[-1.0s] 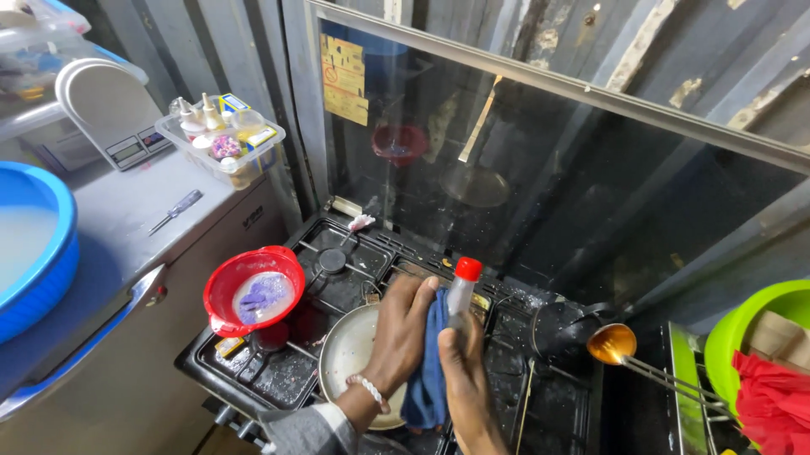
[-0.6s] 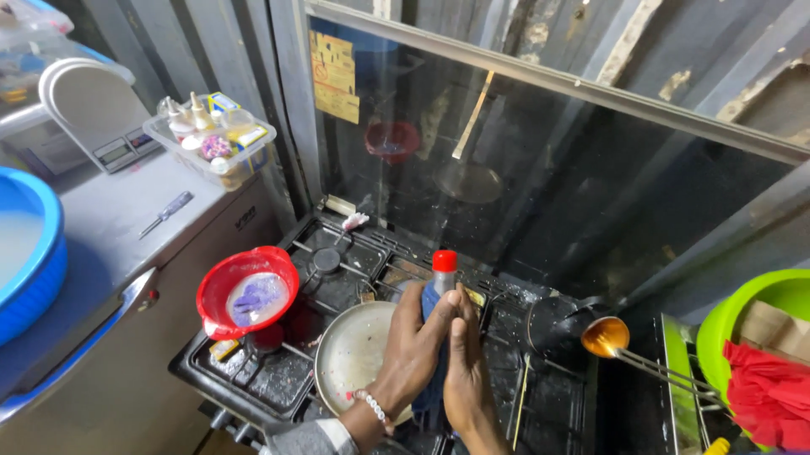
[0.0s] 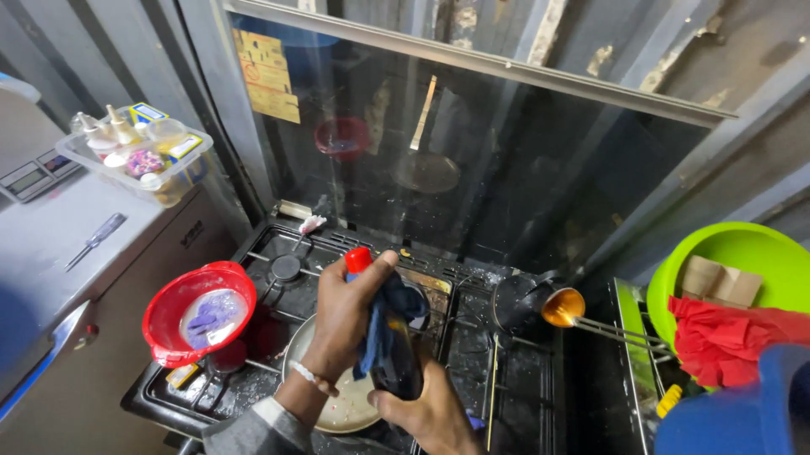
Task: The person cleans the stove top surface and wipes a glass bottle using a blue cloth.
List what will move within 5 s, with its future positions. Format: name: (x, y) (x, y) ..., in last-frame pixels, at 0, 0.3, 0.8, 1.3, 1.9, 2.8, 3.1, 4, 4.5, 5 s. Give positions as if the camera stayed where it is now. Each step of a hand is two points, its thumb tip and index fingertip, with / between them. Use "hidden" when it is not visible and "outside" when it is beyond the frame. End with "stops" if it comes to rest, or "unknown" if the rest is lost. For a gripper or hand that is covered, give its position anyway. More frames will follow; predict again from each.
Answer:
glass bottle with red cap: (390, 341) (396, 350) (434, 306) (412, 306) (304, 256) (92, 188) (27, 183) (7, 183) stops
blue cloth: (390, 316) (397, 314) (425, 339) (405, 363) (302, 325) (87, 291) (112, 300) (166, 268) (268, 255) (325, 280)
left hand: (393, 253)/(372, 282) (398, 249)/(402, 260) (419, 294)/(427, 299) (415, 355)/(400, 307) (276, 296)/(317, 296) (68, 272)/(102, 258) (93, 286)/(116, 282) (150, 272)/(173, 265) (170, 250)/(204, 253) (310, 295)/(337, 275)
right hand: (375, 393)/(383, 356) (391, 408)/(389, 350) (449, 343)/(424, 315) (427, 326)/(441, 295) (270, 263)/(287, 258) (47, 190)/(80, 174) outside/(12, 173) (162, 267)/(172, 261) (314, 221)/(299, 219) (299, 297)/(311, 266)

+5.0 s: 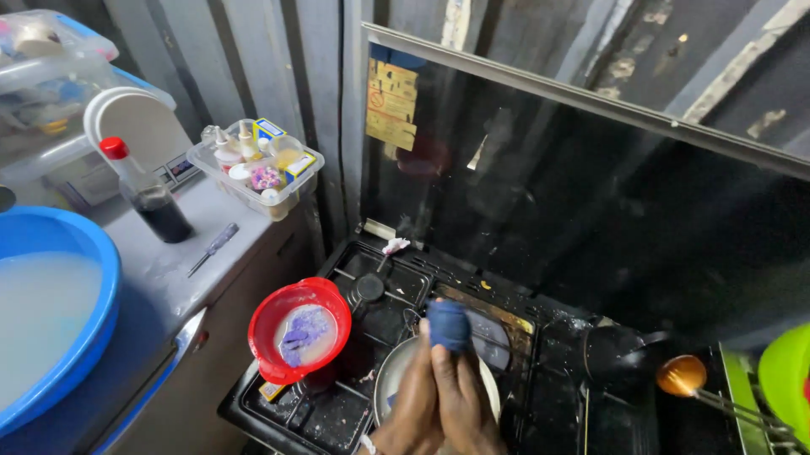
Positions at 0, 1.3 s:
blue cloth: (448, 329) (456, 413)
left hand: (425, 339)/(447, 318) (458, 370)/(465, 373)
right hand: (441, 353)/(441, 315) (461, 412)/(472, 379)

